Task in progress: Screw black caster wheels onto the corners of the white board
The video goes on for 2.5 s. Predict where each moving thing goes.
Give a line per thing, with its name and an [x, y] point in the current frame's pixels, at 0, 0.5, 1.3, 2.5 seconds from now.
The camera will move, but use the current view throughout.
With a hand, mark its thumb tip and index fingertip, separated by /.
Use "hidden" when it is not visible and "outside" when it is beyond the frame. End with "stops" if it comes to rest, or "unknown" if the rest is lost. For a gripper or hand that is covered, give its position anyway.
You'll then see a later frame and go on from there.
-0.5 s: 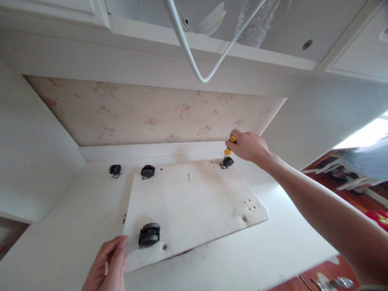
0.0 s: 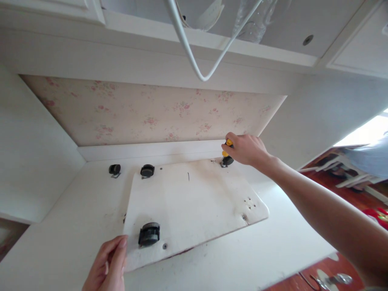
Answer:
right hand: [224, 145]/[228, 142] [227, 141]/[234, 141] [226, 135]/[233, 136] [224, 137]/[229, 129]

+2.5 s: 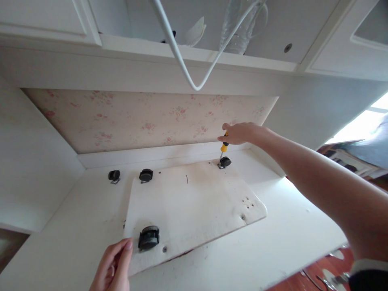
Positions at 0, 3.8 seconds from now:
left hand: [129, 244]/[126, 242] [134, 250]/[133, 246]
right hand: [219, 139]/[224, 131] [217, 141]/[230, 141]

